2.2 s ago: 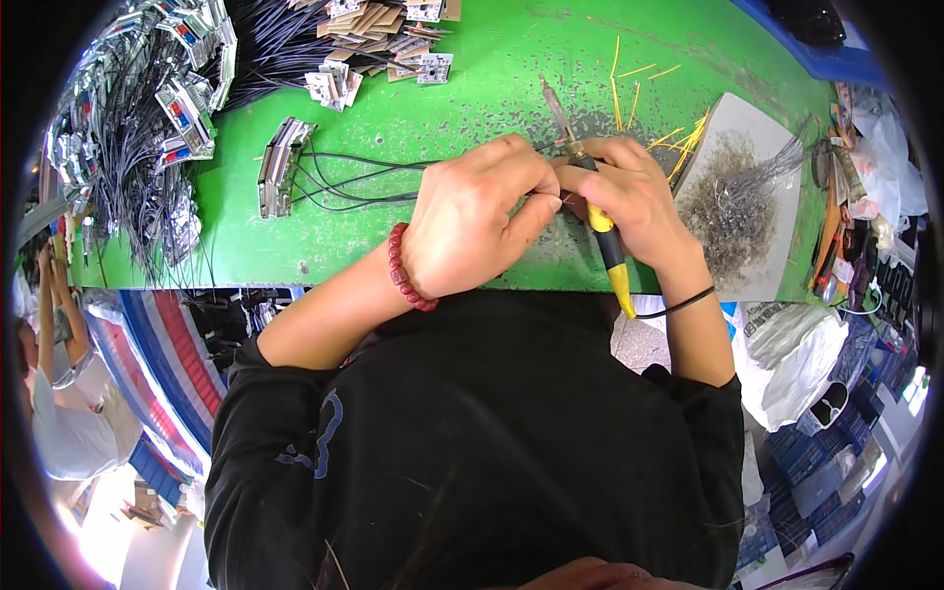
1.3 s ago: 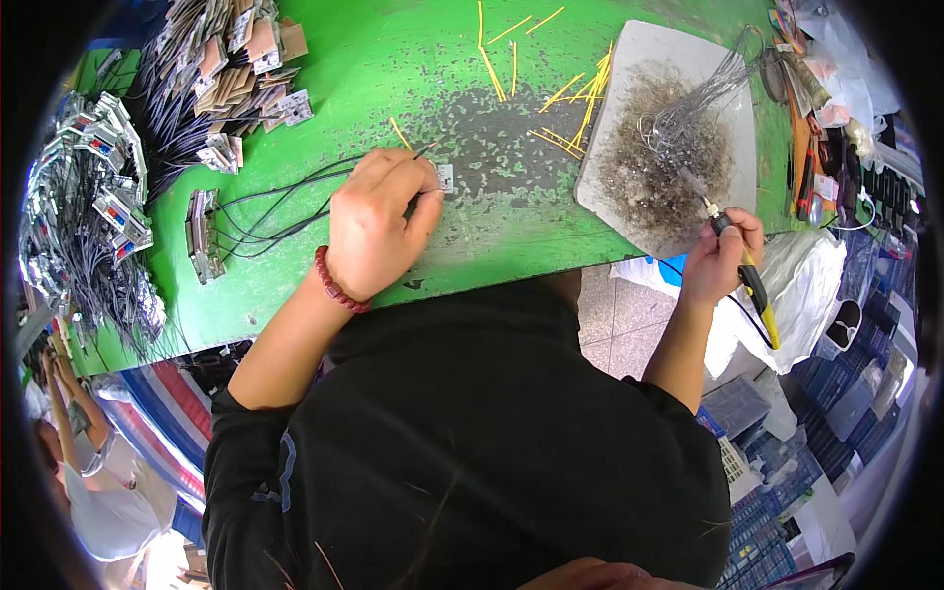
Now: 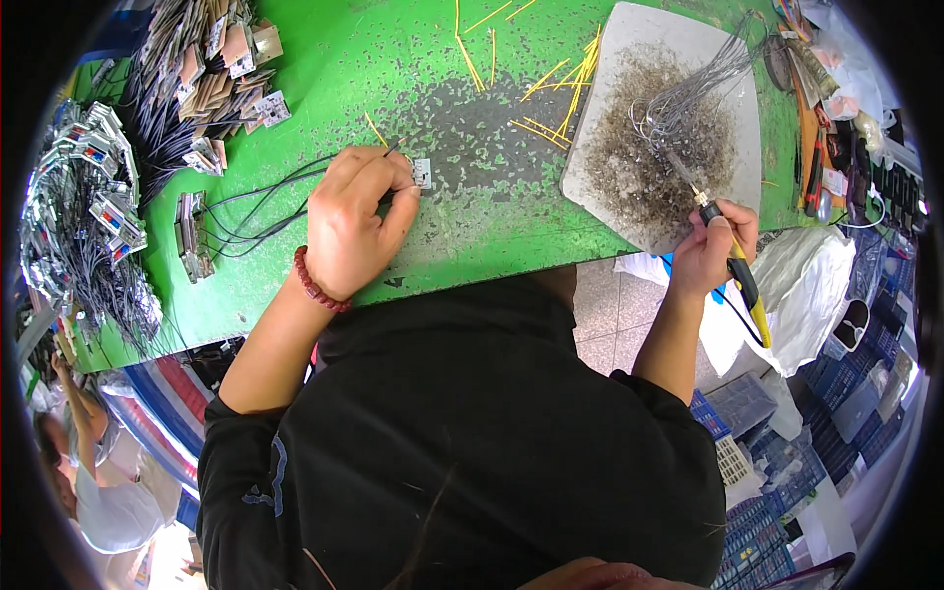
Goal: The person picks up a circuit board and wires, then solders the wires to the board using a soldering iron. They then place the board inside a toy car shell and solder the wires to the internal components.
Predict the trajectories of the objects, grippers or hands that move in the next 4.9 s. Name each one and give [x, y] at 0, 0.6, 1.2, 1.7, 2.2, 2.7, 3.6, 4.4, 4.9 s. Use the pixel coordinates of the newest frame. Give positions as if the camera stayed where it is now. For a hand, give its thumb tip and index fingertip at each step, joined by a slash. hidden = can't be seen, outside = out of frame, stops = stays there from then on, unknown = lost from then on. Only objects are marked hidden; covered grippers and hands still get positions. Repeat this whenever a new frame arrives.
yellow and black soldering iron: [733, 257] [739, 258] [574, 255] [563, 254] [570, 252] [572, 252] [572, 246] [572, 248] [505, 144]
left hand: [403, 183]/[398, 186] [409, 185]/[403, 182] [413, 183]/[412, 173] [414, 181]/[413, 171] [413, 182]/[412, 171] [410, 184]/[409, 180] [417, 173]/[409, 171] stops
right hand: [718, 217]/[719, 204] [733, 228]/[733, 214] [528, 238]/[546, 216] [515, 235]/[535, 215] [526, 237]/[546, 215] [531, 236]/[548, 215] [530, 224]/[541, 206] [540, 226]/[557, 201] [446, 120]/[444, 77]

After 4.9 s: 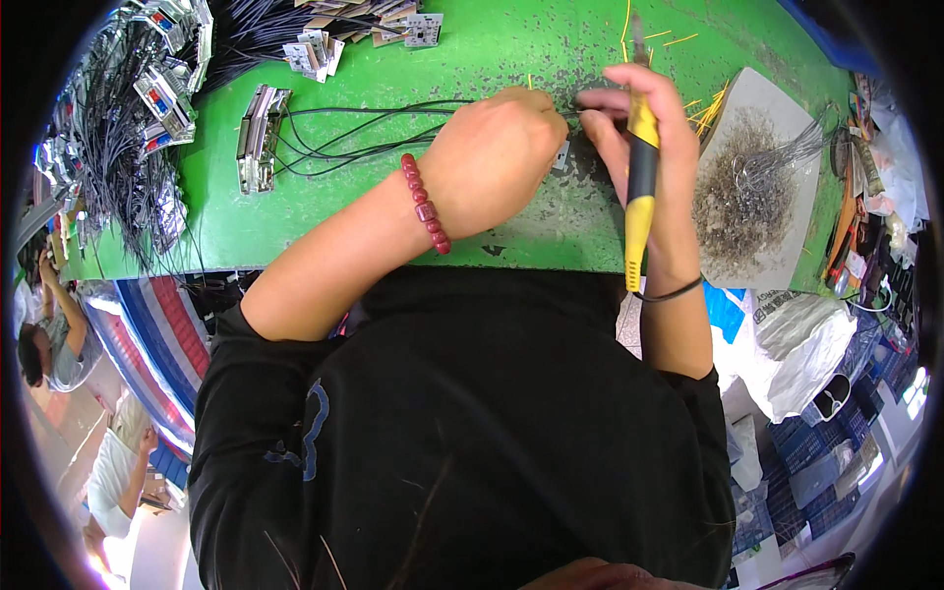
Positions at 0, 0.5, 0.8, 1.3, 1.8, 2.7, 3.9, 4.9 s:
yellow and black soldering iron: [643, 155] [624, 184] [632, 202] [637, 204] [624, 199] [645, 201] [667, 257] [668, 258]
right hand: [592, 112]/[610, 74] [577, 147]/[596, 116] [583, 160]/[608, 131] [589, 157]/[610, 127] [581, 157]/[584, 132] [591, 156]/[615, 121] [631, 231]/[649, 213] [631, 234]/[647, 216]

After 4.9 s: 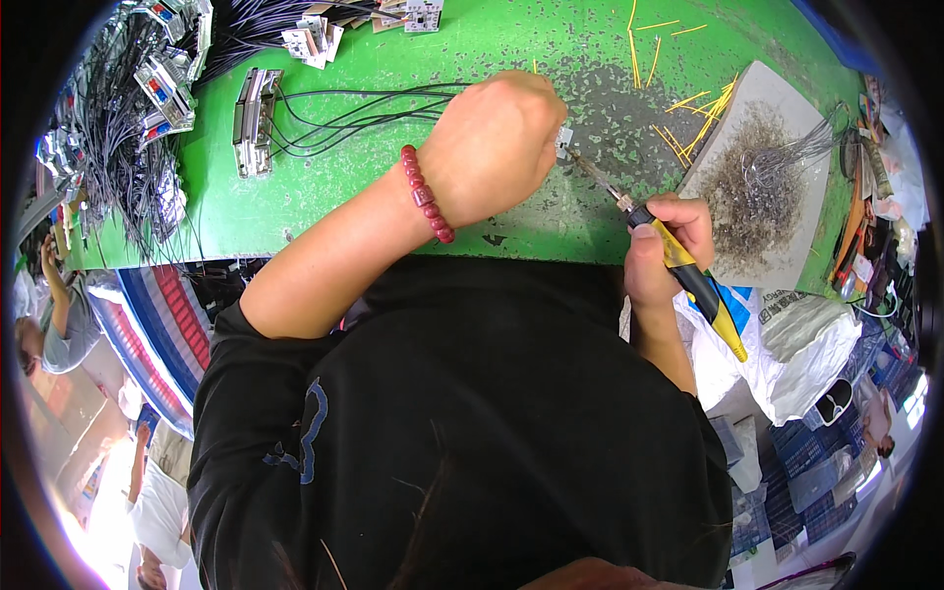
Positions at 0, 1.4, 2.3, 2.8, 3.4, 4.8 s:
yellow and black soldering iron: [674, 252] [673, 251] [651, 226] [624, 200] [654, 199] [737, 249]
silver light board with black wires: [255, 122] hidden [251, 122] [226, 127] stops
right hand: [637, 226]/[653, 209] [637, 220]/[658, 206] [607, 185]/[618, 156] [585, 156]/[595, 127] [619, 150]/[626, 124] [713, 213]/[704, 236]

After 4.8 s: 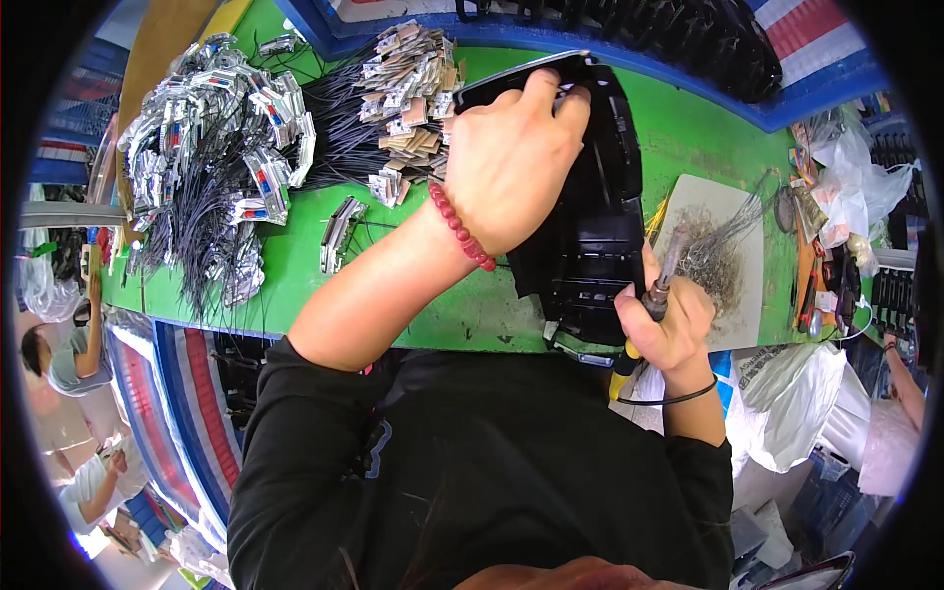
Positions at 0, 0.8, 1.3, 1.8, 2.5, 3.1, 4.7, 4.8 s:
yellow and black soldering iron: [655, 302] [635, 288] [633, 274] [661, 179] [675, 204] [606, 284] [612, 300] [615, 299]
black plastic toy car shell: [583, 199] [556, 193] [548, 185] [559, 123] [558, 172] stops
left hand: [563, 141]/[576, 89] [501, 76]/[476, 40] [481, 50]/[485, 38] [463, 127]/[461, 106] [551, 272]/[550, 263] [544, 261]/[545, 254] stops
right hand: [638, 287]/[628, 298] [616, 275]/[602, 282] [619, 257]/[608, 263] [655, 146]/[642, 122] [663, 170]/[663, 150] [568, 260]/[587, 239] [575, 273]/[595, 255] [575, 272]/[594, 254]

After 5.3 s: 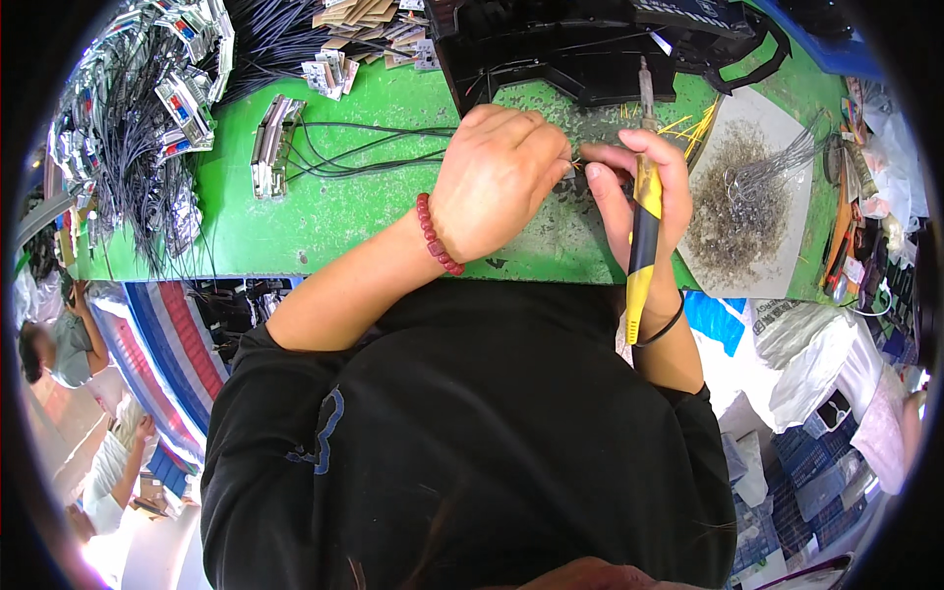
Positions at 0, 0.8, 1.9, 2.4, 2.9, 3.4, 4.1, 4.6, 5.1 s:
yellow and black soldering iron: [646, 206] [613, 208] [786, 319] [788, 310] [795, 296] [796, 302] [674, 258] stops
silver light board with black wires: [274, 146] [282, 136] [298, 130] [308, 129] [307, 127] [303, 129] [282, 134] stops
right hand: [591, 164]/[618, 131] [584, 185]/[590, 150] [805, 303]/[797, 259] [783, 262]/[790, 264] [793, 253]/[795, 257] [796, 260]/[801, 263] [633, 228]/[656, 217] stops

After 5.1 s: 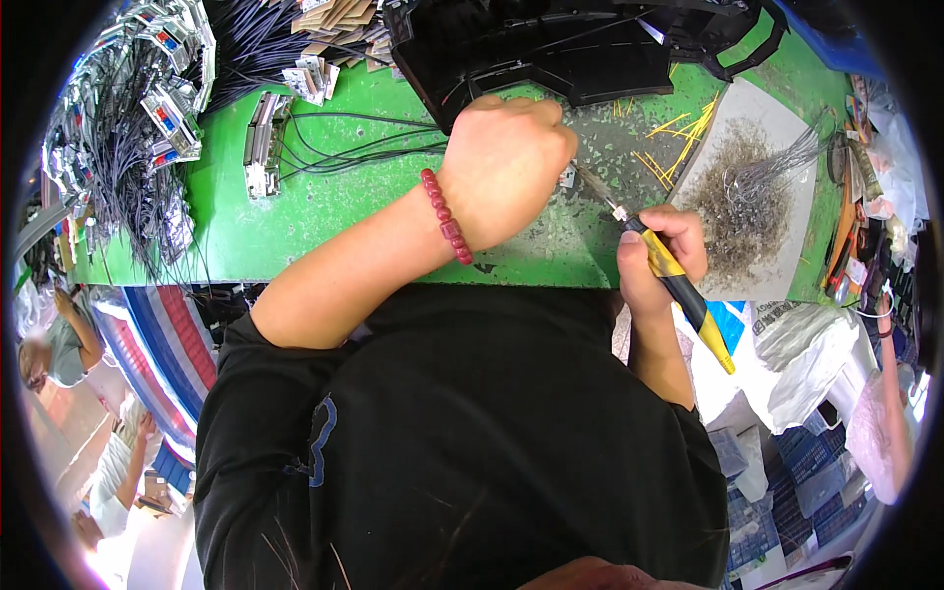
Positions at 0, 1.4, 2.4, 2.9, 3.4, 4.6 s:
yellow and black soldering iron: [664, 264] [664, 269] [666, 271] [665, 271] [671, 273] [624, 231]
silver light board with black wires: [265, 145] [266, 145] [267, 145] [266, 146] [267, 145] [285, 157]
left hand: [555, 154]/[541, 158] [554, 158]/[540, 163] [558, 156]/[545, 164] [559, 155]/[546, 162] [558, 157]/[547, 162] [568, 156]/[576, 136]
right hand: [621, 231]/[646, 221] [619, 234]/[647, 223] [625, 237]/[651, 231] [624, 238]/[648, 229] [630, 238]/[659, 228] [599, 182]/[607, 172]

